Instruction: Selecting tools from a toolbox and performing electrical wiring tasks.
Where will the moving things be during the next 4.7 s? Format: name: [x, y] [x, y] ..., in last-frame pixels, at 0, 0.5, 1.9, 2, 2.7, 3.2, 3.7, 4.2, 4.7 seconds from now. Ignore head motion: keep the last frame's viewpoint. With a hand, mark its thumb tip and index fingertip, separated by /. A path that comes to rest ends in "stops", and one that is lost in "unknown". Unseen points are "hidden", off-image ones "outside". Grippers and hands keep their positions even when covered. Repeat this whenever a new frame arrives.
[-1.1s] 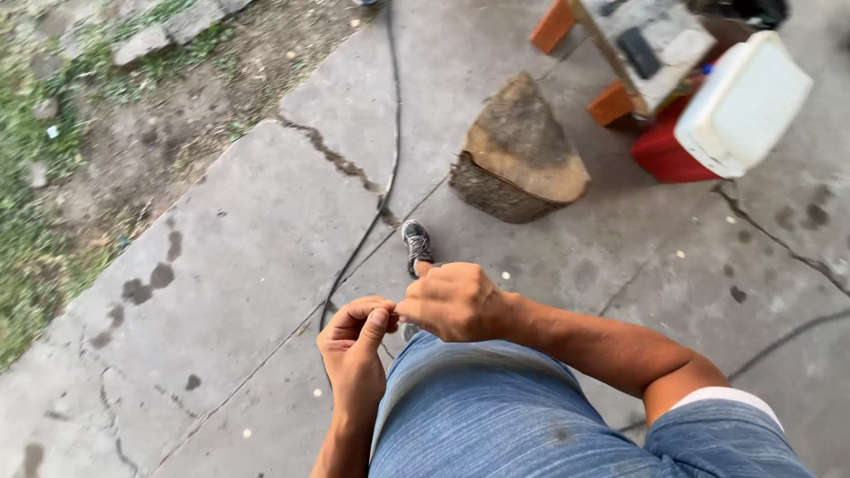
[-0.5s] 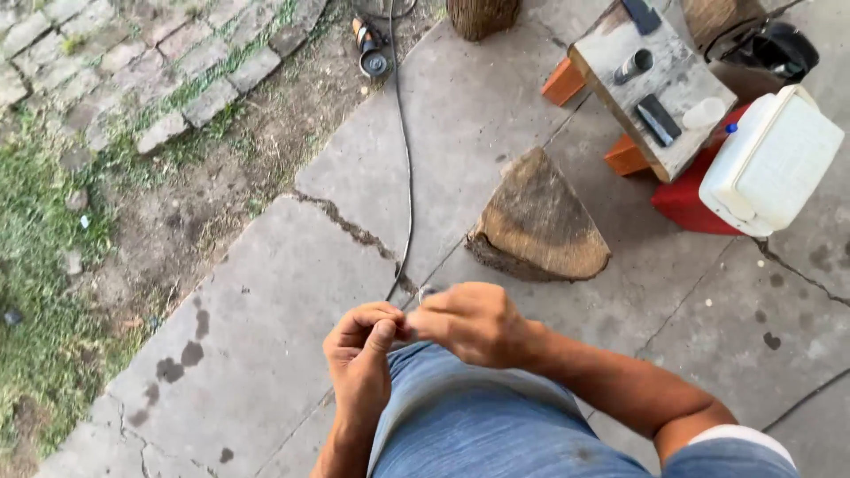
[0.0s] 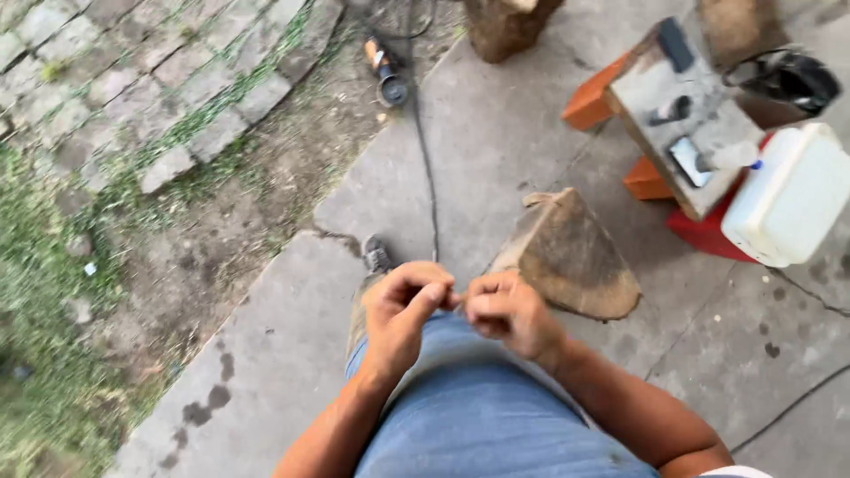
short thin piece of wire: [458, 297] [404, 127] hidden hidden outside outside outside outside outside
left hand: [441, 287]/[442, 293] [403, 127]/[407, 137] outside outside outside outside outside outside outside
right hand: [466, 309]/[470, 321] [400, 121]/[390, 124] outside outside outside outside outside outside outside

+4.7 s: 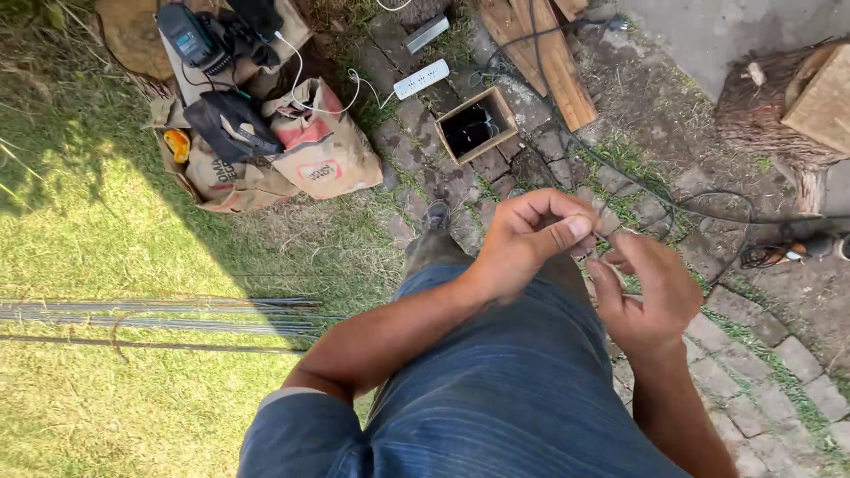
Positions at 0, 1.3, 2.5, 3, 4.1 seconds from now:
short thin piece of wire: [599, 235] [429, 294] [530, 215] [485, 111] hidden
left hand: [588, 225]/[589, 226] [392, 301]/[413, 294] [512, 212]/[503, 219] [486, 116]/[488, 121] [462, 68]/[462, 69]
right hand: [588, 260]/[624, 236] [439, 298]/[458, 302] [538, 198]/[538, 229] [494, 94]/[483, 106] [477, 76]/[486, 90]

